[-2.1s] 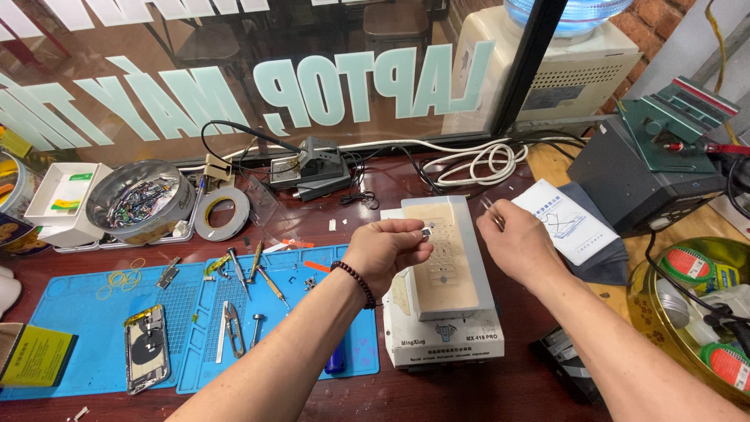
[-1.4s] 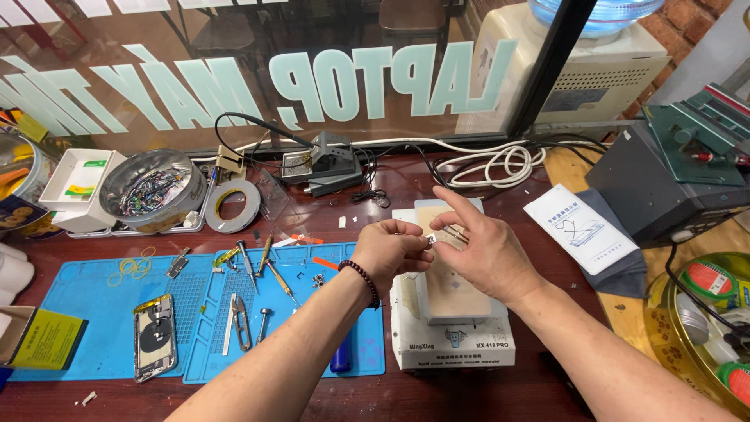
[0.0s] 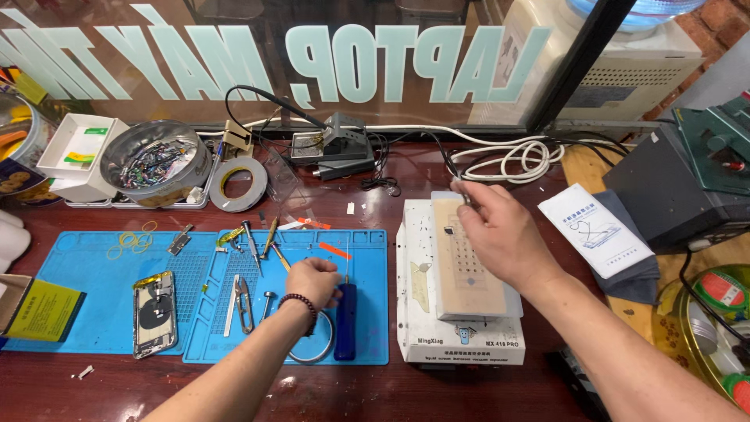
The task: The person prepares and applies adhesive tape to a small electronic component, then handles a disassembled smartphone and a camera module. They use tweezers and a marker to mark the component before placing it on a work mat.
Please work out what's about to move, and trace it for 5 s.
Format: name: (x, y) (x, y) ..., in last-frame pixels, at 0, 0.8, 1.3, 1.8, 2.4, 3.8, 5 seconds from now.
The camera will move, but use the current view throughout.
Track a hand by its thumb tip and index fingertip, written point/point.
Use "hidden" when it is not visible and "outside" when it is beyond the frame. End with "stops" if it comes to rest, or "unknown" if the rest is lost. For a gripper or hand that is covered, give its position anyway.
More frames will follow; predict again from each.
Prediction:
dual-lens phone camera module: hidden (329, 264) (335, 225) (383, 213) (377, 215) (384, 224) (407, 220)
small square metal cover: (449, 231) (449, 231) (449, 231) (449, 231) (449, 231) (449, 232) (415, 217)
curved silver tweezers: (463, 193) (376, 294) (364, 305) stops
left hand: (340, 276)/(336, 271) (335, 268)/(327, 257) (333, 220)/(339, 229) (369, 209)/(391, 221) (358, 211)/(383, 222) (367, 220)/(392, 228) (388, 214)/(410, 228)
right hand: (459, 207)/(456, 180) (380, 289)/(380, 287) (390, 245)/(393, 240) (459, 241)/(452, 224) (462, 226)/(453, 215) (454, 237)/(451, 228) (430, 214)/(427, 206)

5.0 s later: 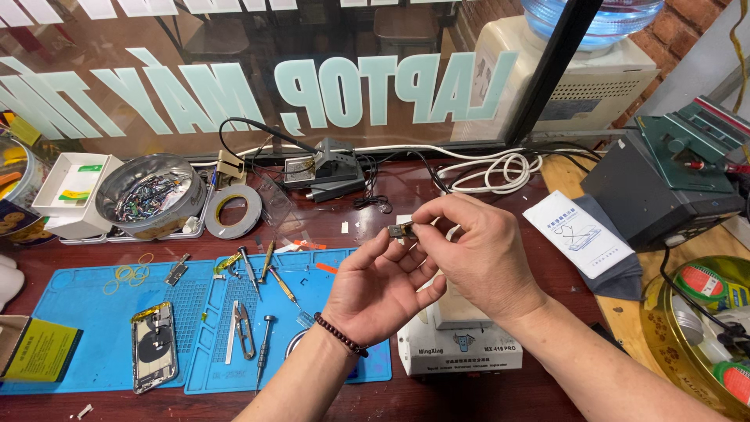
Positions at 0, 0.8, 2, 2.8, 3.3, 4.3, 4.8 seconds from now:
dual-lens phone camera module: (400, 232) (403, 232) (395, 216) (389, 217) (403, 220) (409, 229) (410, 228)
small square metal cover: (407, 227) (406, 229) (425, 210) (427, 215) (428, 218) (416, 225) (405, 222)
left hand: (382, 228)/(403, 240) (385, 226)/(396, 244) (375, 210)/(408, 220) (369, 211)/(399, 220) (384, 215)/(414, 223) (388, 222)/(415, 231) (390, 219)/(416, 231)
right hand: (421, 226)/(418, 218) (422, 234)/(412, 224) (438, 215)/(430, 206) (438, 228)/(424, 221) (442, 222)/(435, 217) (425, 222)/(416, 222) (423, 217)/(417, 219)

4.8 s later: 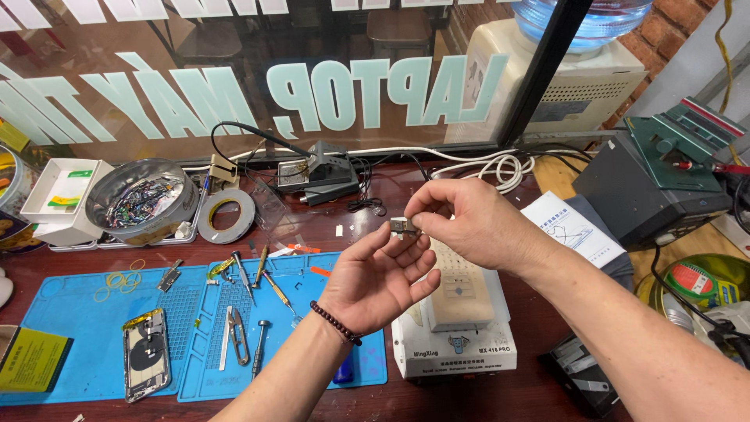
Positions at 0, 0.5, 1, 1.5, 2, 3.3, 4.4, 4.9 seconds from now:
left hand: (384, 221)/(410, 233) (386, 221)/(410, 234) (389, 224)/(412, 231) (388, 224)/(410, 231) (390, 227)/(412, 234) (386, 228)/(411, 236) (379, 226)/(402, 250) (392, 232)/(424, 249)
right hand: (417, 219)/(411, 220) (420, 218)/(412, 220) (421, 222)/(413, 219) (417, 221)/(411, 220) (417, 225)/(413, 226) (416, 221)/(410, 227) (415, 232)/(407, 238) (421, 237)/(420, 242)

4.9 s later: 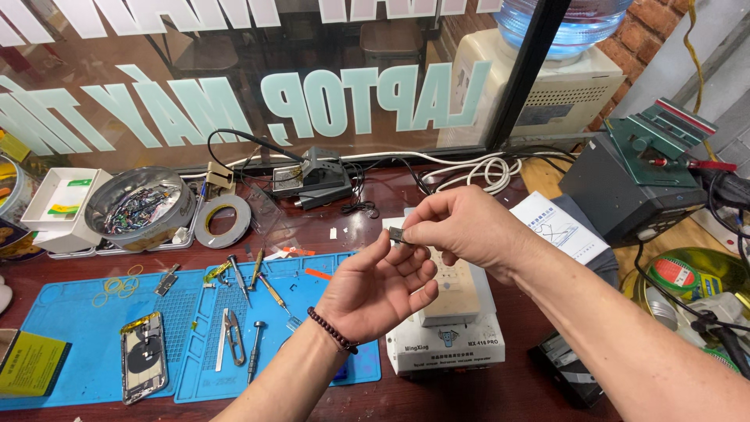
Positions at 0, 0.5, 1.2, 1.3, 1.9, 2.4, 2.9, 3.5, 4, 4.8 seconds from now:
dual-lens phone camera module: (398, 236) (405, 237) (411, 217) (411, 220) (405, 220) (398, 204) (402, 208) (397, 214) (424, 215) (425, 235)
left hand: (382, 229)/(413, 245) (388, 229)/(412, 245) (390, 212)/(414, 226) (390, 217)/(417, 227) (383, 216)/(409, 226) (382, 199)/(408, 211) (387, 203)/(410, 218) (382, 206)/(406, 223) (427, 230)/(411, 212) (429, 247)/(418, 229)
right hand: (409, 233)/(409, 238) (414, 233)/(410, 238) (426, 214)/(417, 214) (426, 215)/(417, 217) (422, 213)/(413, 217) (418, 208)/(411, 200) (417, 214)/(413, 208) (417, 217)/(409, 211) (451, 199)/(435, 188) (431, 224)/(423, 202)

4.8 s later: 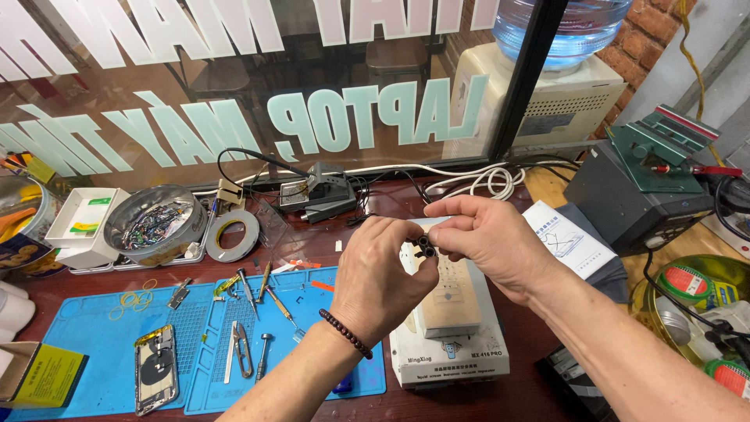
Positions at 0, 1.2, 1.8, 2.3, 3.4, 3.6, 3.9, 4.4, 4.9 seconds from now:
dual-lens phone camera module: (425, 246) (403, 212) (406, 218) (414, 210) (420, 226) (419, 225) (419, 227) (424, 237) (426, 244)
left hand: (429, 258)/(418, 241) (391, 204)/(417, 217) (394, 211)/(417, 224) (403, 204)/(425, 216) (429, 238)/(411, 227) (432, 231)/(408, 223) (430, 238)/(410, 226) (403, 235)/(405, 229) (407, 238)/(407, 228)
right hand: (431, 235)/(424, 214) (419, 217)/(412, 208) (426, 224)/(417, 216) (432, 220)/(423, 211) (441, 216)/(429, 209) (440, 225)/(428, 220) (442, 228)/(432, 222) (442, 235)/(434, 231) (443, 241)/(435, 235)

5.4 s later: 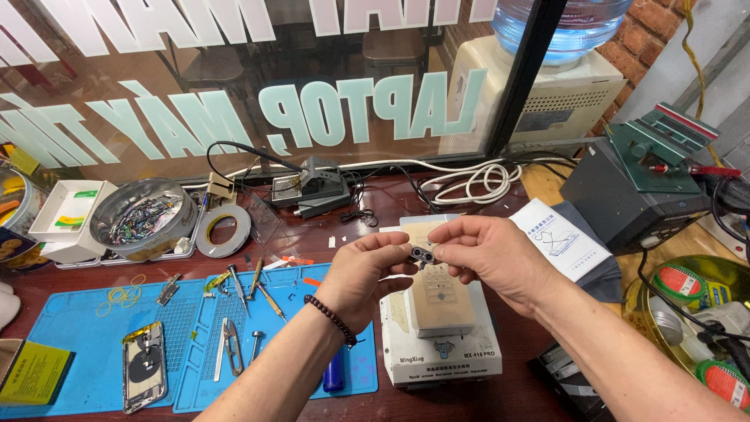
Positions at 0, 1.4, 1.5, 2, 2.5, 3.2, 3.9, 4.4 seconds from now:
dual-lens phone camera module: (422, 254) (420, 252) (416, 250) (402, 247) (304, 244) (23, 283) outside outside
left hand: (405, 248)/(407, 241) (413, 258)/(414, 249) (408, 258)/(405, 245) (397, 255)/(387, 242) (299, 255)/(296, 243) (6, 316)/(24, 297) outside outside
right hand: (437, 252)/(431, 246) (437, 249)/(431, 244) (441, 241)/(435, 237) (433, 255)/(420, 227) (315, 251)/(311, 237) (31, 289)/(40, 276) outside outside

